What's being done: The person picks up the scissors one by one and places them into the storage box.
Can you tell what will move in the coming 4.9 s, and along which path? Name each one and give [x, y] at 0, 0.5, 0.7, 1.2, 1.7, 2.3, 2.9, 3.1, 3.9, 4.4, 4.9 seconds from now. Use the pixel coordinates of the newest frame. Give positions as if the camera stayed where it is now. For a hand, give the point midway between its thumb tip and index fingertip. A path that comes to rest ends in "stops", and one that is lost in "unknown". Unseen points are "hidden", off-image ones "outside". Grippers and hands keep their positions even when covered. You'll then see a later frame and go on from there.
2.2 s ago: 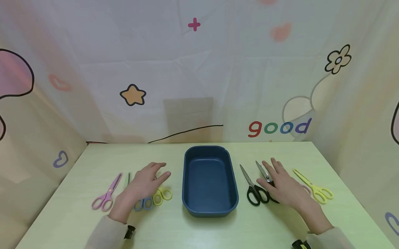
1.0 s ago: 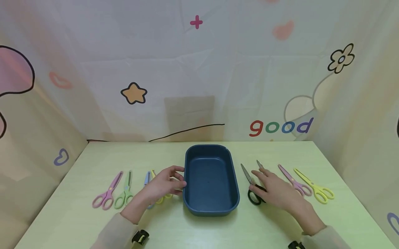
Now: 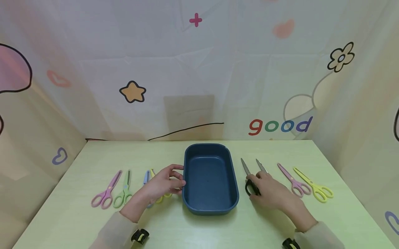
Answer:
black-handled scissors: [251, 179] [250, 177] [250, 177] [250, 177] [250, 174] [247, 165] [228, 166] [221, 169] [203, 176] [201, 180] [201, 181]
right hand: [247, 184] [243, 181] [243, 181] [243, 182] [243, 178] [239, 169] [222, 173] [215, 176] [198, 182] [196, 187] [196, 187]

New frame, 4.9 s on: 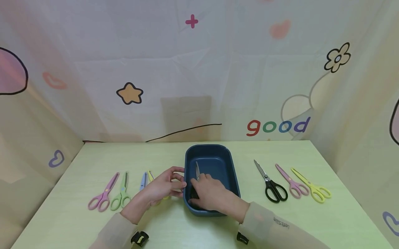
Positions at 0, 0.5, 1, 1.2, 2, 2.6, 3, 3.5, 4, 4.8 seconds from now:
right hand: [194, 189] [198, 181] [210, 173] [215, 170] [249, 170] [258, 179] [259, 184] [257, 182] [254, 184] [254, 188]

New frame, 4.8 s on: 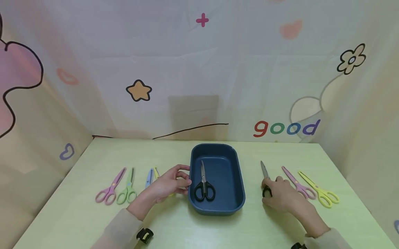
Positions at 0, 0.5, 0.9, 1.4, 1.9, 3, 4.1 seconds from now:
black-handled scissors: [268, 181] [266, 174] [256, 164] [236, 162] [223, 170] [223, 181] [223, 183]
right hand: [259, 190] [256, 179] [246, 170] [228, 172] [218, 180] [217, 189] [241, 168]

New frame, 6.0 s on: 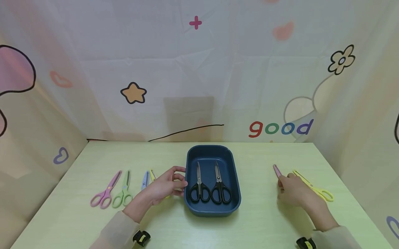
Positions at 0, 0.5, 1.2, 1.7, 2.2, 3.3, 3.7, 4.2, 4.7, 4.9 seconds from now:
pink scissors: [284, 181] [282, 181] [278, 177] [265, 169] [248, 167] [218, 175] [220, 181] stops
right hand: [276, 185] [274, 183] [268, 175] [257, 176] [242, 176] [215, 185] [214, 189] [214, 188] [219, 180] [227, 176]

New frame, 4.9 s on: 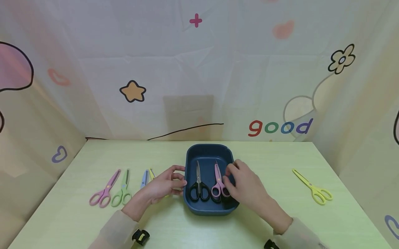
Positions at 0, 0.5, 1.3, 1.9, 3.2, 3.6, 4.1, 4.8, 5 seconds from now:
yellow scissors: [312, 187] [312, 187] [312, 187] [310, 185] [294, 182] [294, 182] [287, 180] [259, 166] [251, 165]
right hand: [226, 175] [249, 172] [282, 176] [294, 182] [287, 182] [285, 185] [276, 181] [250, 171] [244, 171]

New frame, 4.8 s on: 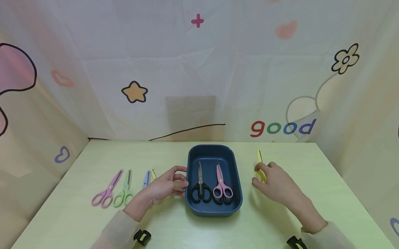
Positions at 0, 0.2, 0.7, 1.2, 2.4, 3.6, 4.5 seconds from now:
yellow scissors: [261, 167] [254, 166] [234, 166] [224, 172] [222, 181] [224, 179] [224, 179]
right hand: [252, 172] [246, 172] [228, 176] [219, 182] [217, 189] [231, 163] [236, 169]

